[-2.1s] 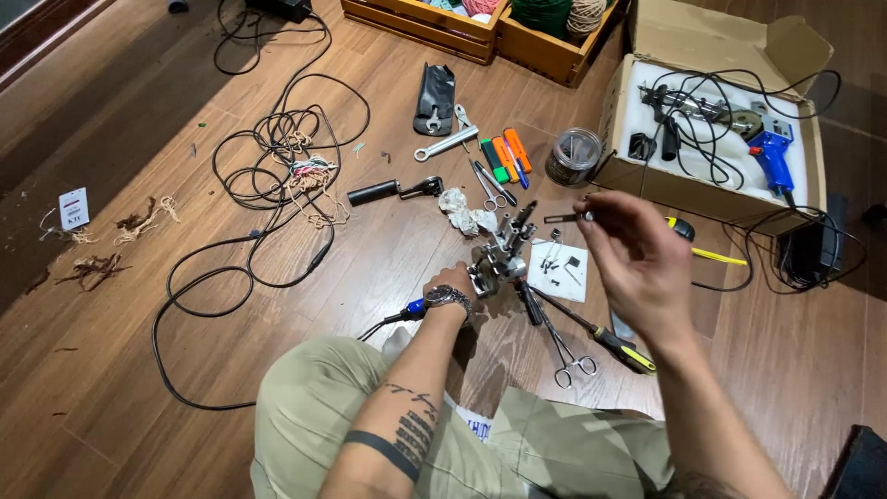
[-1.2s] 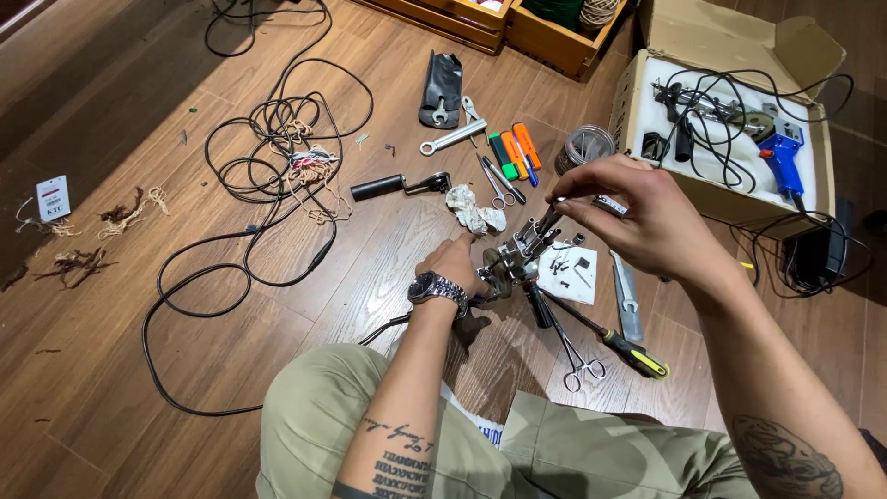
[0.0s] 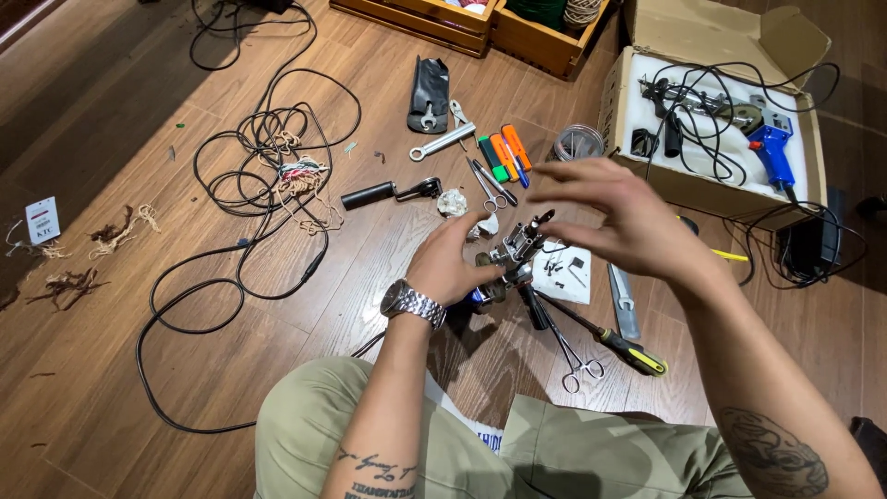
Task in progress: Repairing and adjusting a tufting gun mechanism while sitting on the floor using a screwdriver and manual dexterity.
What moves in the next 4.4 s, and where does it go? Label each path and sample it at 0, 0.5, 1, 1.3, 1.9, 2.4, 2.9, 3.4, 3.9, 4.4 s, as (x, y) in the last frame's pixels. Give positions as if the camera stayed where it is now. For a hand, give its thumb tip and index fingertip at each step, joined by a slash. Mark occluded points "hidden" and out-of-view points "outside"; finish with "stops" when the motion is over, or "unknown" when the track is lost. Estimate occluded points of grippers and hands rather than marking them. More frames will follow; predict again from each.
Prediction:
blue-handled tufting gun, partly disassembled: (499, 274) (515, 278) (531, 283) (534, 276) (489, 280) (496, 276) stops
black side handle with round bracket: (394, 191) (394, 191) (394, 191) (394, 191) (394, 191) (395, 194) (402, 195) (467, 224) (540, 208) (539, 211)
left hand: (502, 276)/(490, 216) (543, 238)/(541, 228) (538, 244)/(531, 237) (521, 273)/(496, 192) (439, 329)/(435, 296) (406, 203)/(406, 180) (405, 196)/(406, 206) (473, 251)/(451, 241) (543, 233)/(533, 189) (535, 231)/(533, 187)
right hand: (538, 230)/(525, 204) (636, 251)/(629, 233) (626, 289)/(620, 278) (608, 300)/(600, 292) (647, 295)/(645, 287) (627, 291)/(625, 288) (619, 291)/(616, 290) (629, 287)/(625, 276) (599, 232)/(613, 164) (573, 228)/(579, 160)

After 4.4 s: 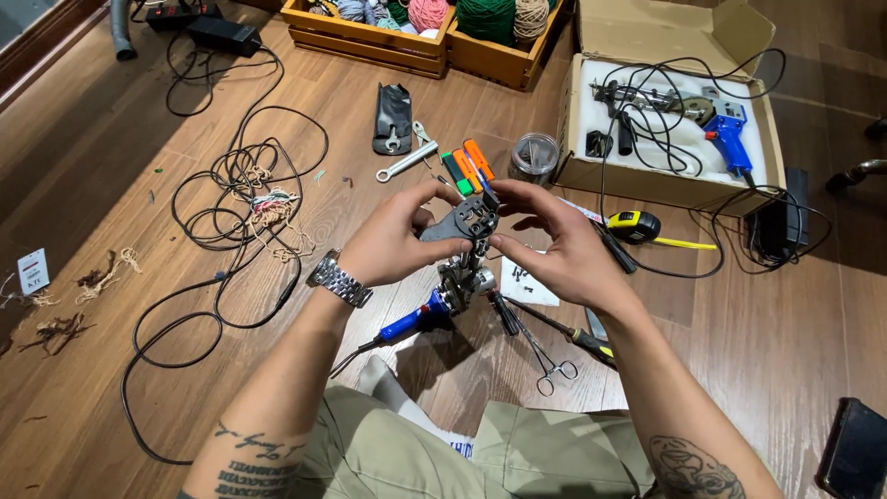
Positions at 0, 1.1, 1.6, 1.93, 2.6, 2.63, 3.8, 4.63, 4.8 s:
black side handle with round bracket: (449, 229) (441, 232) (442, 240) (442, 245) stops
left hand: (461, 246)/(458, 205) (456, 249)/(456, 201) (463, 254)/(460, 212) (458, 261)/(455, 222) (463, 259)/(454, 220) (464, 260)/(454, 219) (473, 254)/(456, 221) stops
right hand: (491, 241)/(490, 177) (485, 232)/(468, 171) (485, 212)/(460, 195) (482, 222)/(455, 207) (481, 223)/(462, 213) (481, 223)/(462, 213) (499, 262)/(482, 240) stops

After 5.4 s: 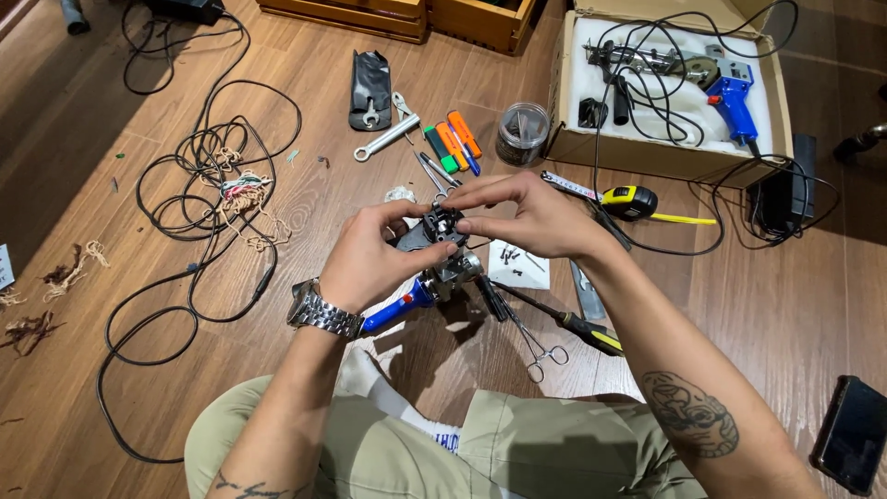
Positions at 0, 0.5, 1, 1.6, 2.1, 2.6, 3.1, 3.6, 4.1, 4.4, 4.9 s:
tiny black screw: hidden hidden hidden hidden (506, 258) (516, 230) (446, 199) (445, 208) (447, 207) (446, 207) hidden
left hand: (454, 248)/(430, 212) (461, 241)/(441, 200) (463, 239)/(442, 201) (462, 240)/(445, 203) (458, 242)/(445, 201) (461, 238)/(445, 198) (453, 247)/(438, 202) stops
right hand: (458, 228)/(439, 206) (455, 230)/(441, 193) (458, 228)/(447, 203) (528, 234)/(526, 228) (507, 265)/(504, 256) (512, 240)/(516, 234) (454, 202)/(436, 198) (454, 211)/(444, 209) (452, 212)/(452, 210) (452, 207)/(442, 203) (543, 255)/(543, 249)

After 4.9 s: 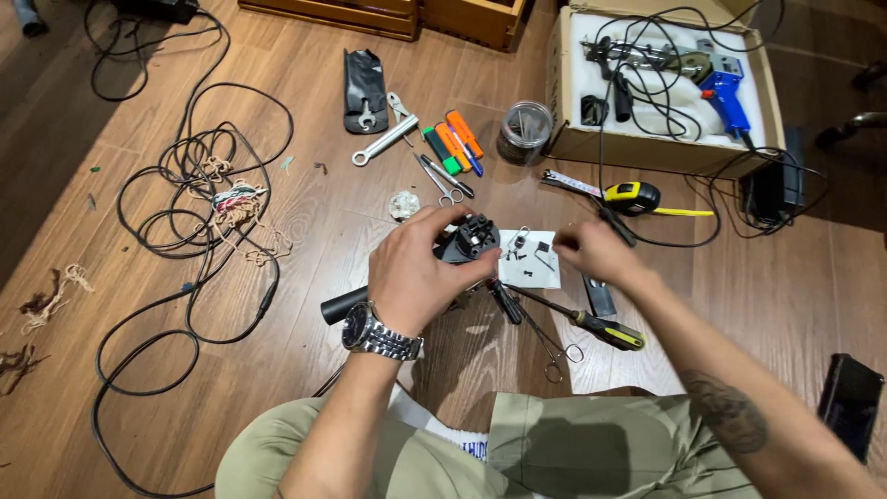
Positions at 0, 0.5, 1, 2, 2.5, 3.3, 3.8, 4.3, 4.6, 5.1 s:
small silver hex key: (543, 259) (536, 229) (494, 190) (473, 211) stops
right hand: (554, 254)/(553, 248) (535, 243)/(530, 212) (501, 199)/(494, 157) (488, 197)/(482, 190) (487, 201)/(472, 196) (488, 204)/(469, 197) (482, 217)/(477, 210) (469, 196)/(476, 200) (485, 207)/(507, 198) (524, 198)/(472, 202)

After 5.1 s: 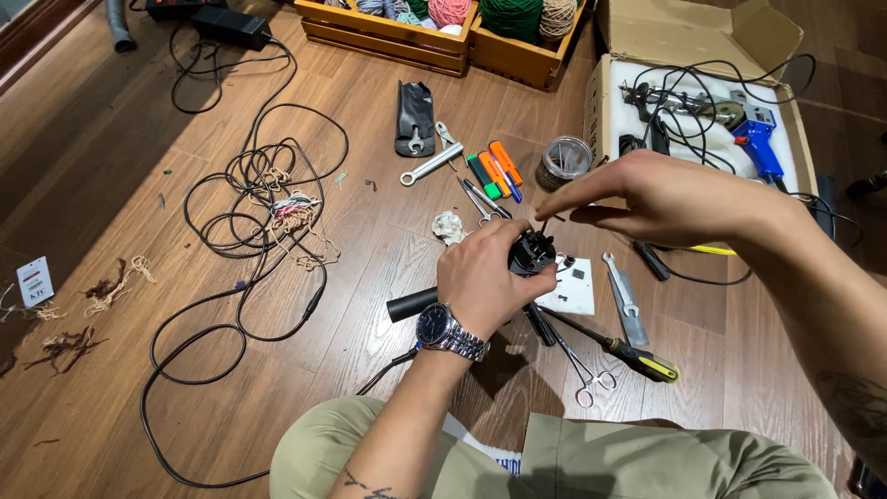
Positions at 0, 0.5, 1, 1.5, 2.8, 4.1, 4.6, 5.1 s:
right hand: (588, 216)/(538, 217) (543, 211)/(523, 197) (557, 217)/(565, 219) (565, 232)/(541, 225) (545, 232)/(576, 238) (545, 228)/(574, 230) (577, 200)/(536, 197) (571, 219)/(541, 219)

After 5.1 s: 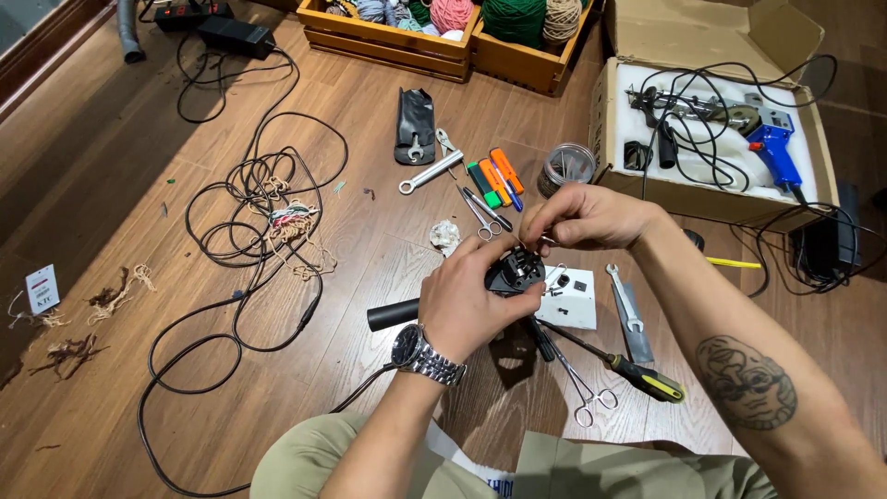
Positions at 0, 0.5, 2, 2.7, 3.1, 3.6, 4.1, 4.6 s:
small silver hex key: (523, 241) (539, 241) (530, 243) (537, 249) (542, 243) stops
right hand: (554, 238)/(525, 236) (550, 250)/(526, 242) (540, 247)/(524, 238) (536, 245)/(553, 247) (578, 227)/(546, 201) (545, 247)/(525, 245) (554, 250)/(528, 246) (539, 249)/(526, 244)

